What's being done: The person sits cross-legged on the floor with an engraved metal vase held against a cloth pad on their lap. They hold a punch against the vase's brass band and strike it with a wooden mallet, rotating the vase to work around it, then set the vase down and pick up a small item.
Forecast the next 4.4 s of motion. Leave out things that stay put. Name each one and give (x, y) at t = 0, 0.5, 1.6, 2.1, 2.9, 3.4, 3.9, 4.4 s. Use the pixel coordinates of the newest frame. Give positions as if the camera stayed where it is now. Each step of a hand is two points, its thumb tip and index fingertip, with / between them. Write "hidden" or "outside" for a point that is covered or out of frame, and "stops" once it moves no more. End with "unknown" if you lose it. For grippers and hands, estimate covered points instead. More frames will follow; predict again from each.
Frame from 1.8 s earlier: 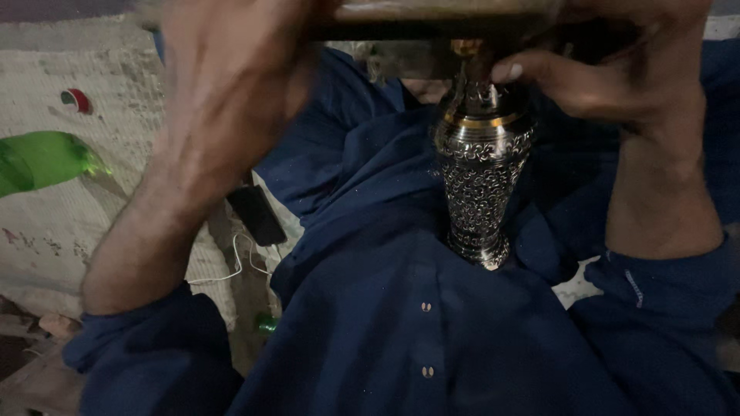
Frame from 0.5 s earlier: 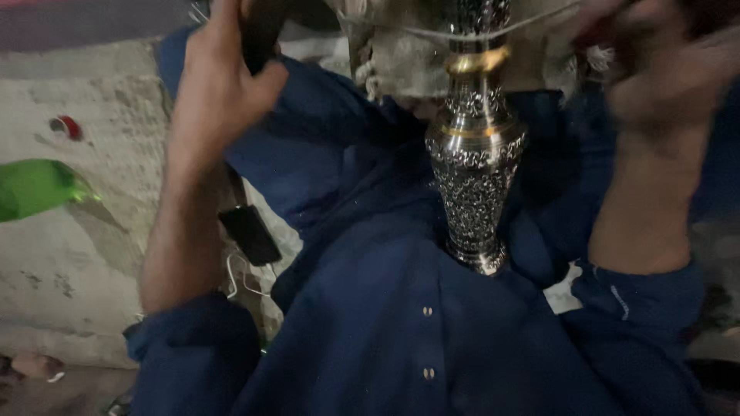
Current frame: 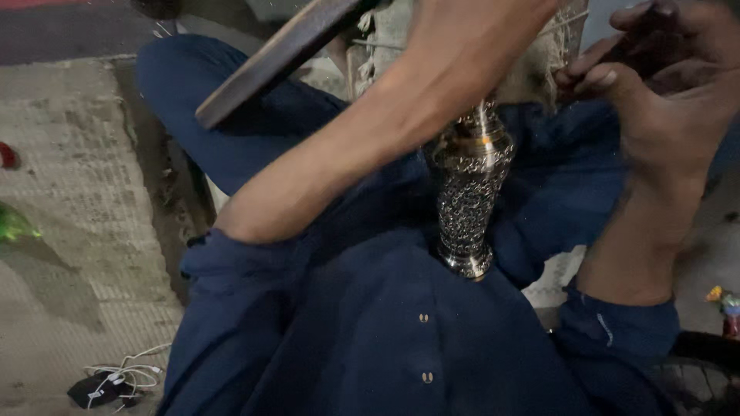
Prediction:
flat wooden mallet: hidden hidden (324, 79) (338, 78) (338, 59) (300, 33) (321, 71) (339, 69)
small metal punch: (619, 49) (462, 63) (445, 64) (454, 67) (453, 65) (450, 46) (477, 57) (475, 67)
right hand: (596, 67)/(624, 39) (475, 85)/(472, 50) (450, 94)/(456, 58) (475, 94)/(477, 59) (467, 90)/(466, 58) (455, 75)/(448, 32) (467, 79)/(458, 43) (484, 94)/(483, 60)

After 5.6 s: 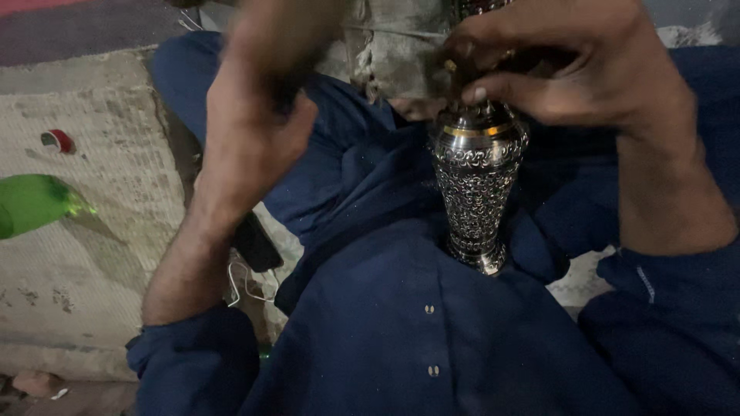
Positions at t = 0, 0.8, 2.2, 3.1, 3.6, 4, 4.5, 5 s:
engraved metal vase with brass band: (479, 150) (472, 147) hidden (450, 156) (456, 157) stops
flat wooden mallet: (295, 46) (292, 31) hidden (327, 63) (299, 70) (292, 65) (291, 55) (328, 52)
small metal punch: (460, 67) (471, 46) (495, 59) (442, 51) (446, 52) (448, 54) (449, 56) (454, 52)
left hand: (303, 94)/(295, 16) (299, 80)/outside unknown
right hand: (486, 93)/(475, 40) (477, 72)/(466, 26) (499, 72)/(505, 34) (453, 85)/(450, 37) (465, 87)/(471, 48) (469, 91)/(475, 57) (465, 88)/(466, 48) (477, 77)/(471, 38)

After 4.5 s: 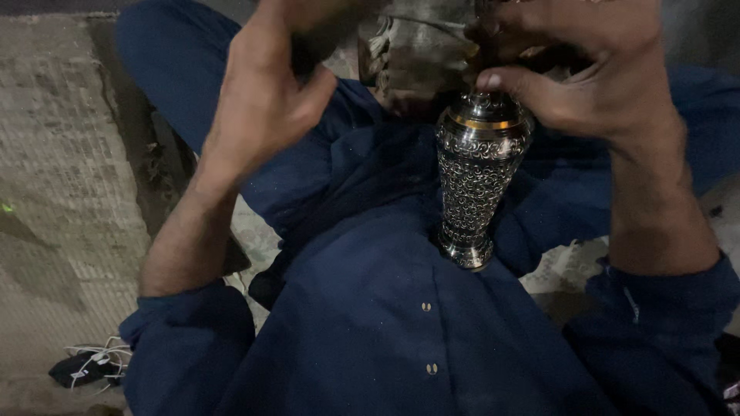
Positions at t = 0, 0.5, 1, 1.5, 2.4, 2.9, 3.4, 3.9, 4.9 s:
engraved metal vase with brass band: (483, 141) (483, 142) (485, 145) (501, 146) (499, 146) (509, 145) (509, 143) (512, 145) hidden
flat wooden mallet: (324, 29) (363, 30) (352, 44) (339, 61) (367, 57) (416, 39) (419, 36) (294, 44) hidden
small metal punch: (486, 46) (491, 43) (470, 43) (505, 49) (501, 51) (516, 53) (518, 52) (492, 52) (557, 69)
left hand: (320, 63)/(320, 4) (314, 67)/(326, 0) (304, 90)/(319, 12) (369, 97)/(360, 30) (350, 86)/(367, 8) (348, 70)/outside (346, 59)/outside (329, 74)/(357, 2) unknown
right hand: (496, 79)/(506, 39) (508, 69)/(512, 30) (493, 75)/(498, 36) (517, 83)/(525, 42) (510, 89)/(523, 51) (519, 83)/(522, 44) (524, 68)/(532, 34) (512, 80)/(522, 29) (561, 75)/(583, 42)

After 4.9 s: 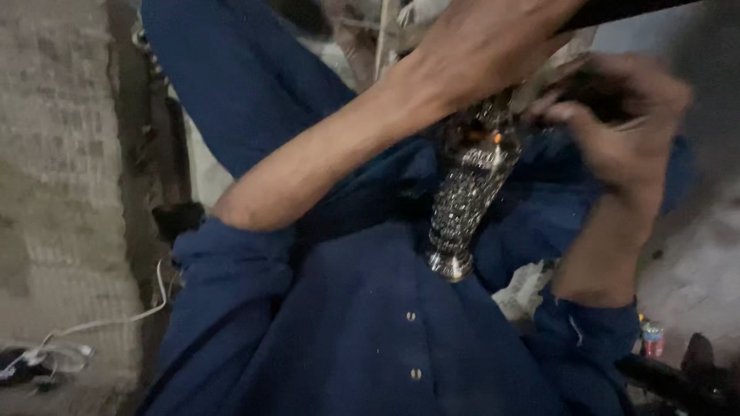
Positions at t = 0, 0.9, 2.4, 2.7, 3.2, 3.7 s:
flat wooden mallet: hidden (344, 63) (387, 35) (353, 20) (344, 33) (355, 52)
small metal punch: (555, 92) (503, 61) (498, 75) (495, 73) (501, 60) (538, 66)
right hand: (558, 98)/(578, 72) (499, 89)/(512, 50) (506, 90)/(509, 50) (507, 86)/(506, 48) (506, 80)/(508, 45) (540, 100)/(547, 77)

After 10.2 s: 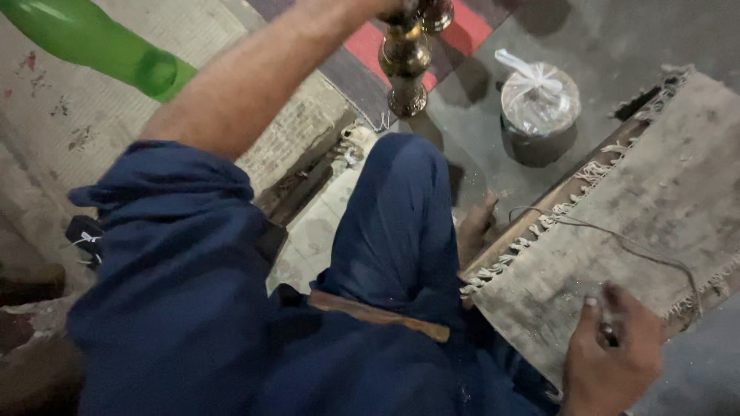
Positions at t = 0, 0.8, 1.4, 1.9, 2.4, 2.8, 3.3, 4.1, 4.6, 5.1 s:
engraved metal vase with brass band: (396, 54) (378, 57) (400, 93) (605, 141) (601, 332) (562, 320) (566, 325) (552, 334) (540, 340) (538, 340)
small metal punch: (608, 333) (590, 302) (656, 366) (597, 415) outside outside hidden hidden hidden hidden
thin grey cord loop: (619, 239) (619, 239) (619, 239) (558, 310) (496, 383) (511, 359) (507, 351) (501, 367) (487, 368) (489, 367)
right hand: (594, 302)/(617, 296) (584, 289)/(624, 275) (637, 328)/(692, 319) (574, 387)/(587, 378) outside (624, 414)/(637, 415) (554, 341)/(566, 328) (545, 353)/(558, 339) (547, 348)/(561, 335) (550, 350)/(565, 336)

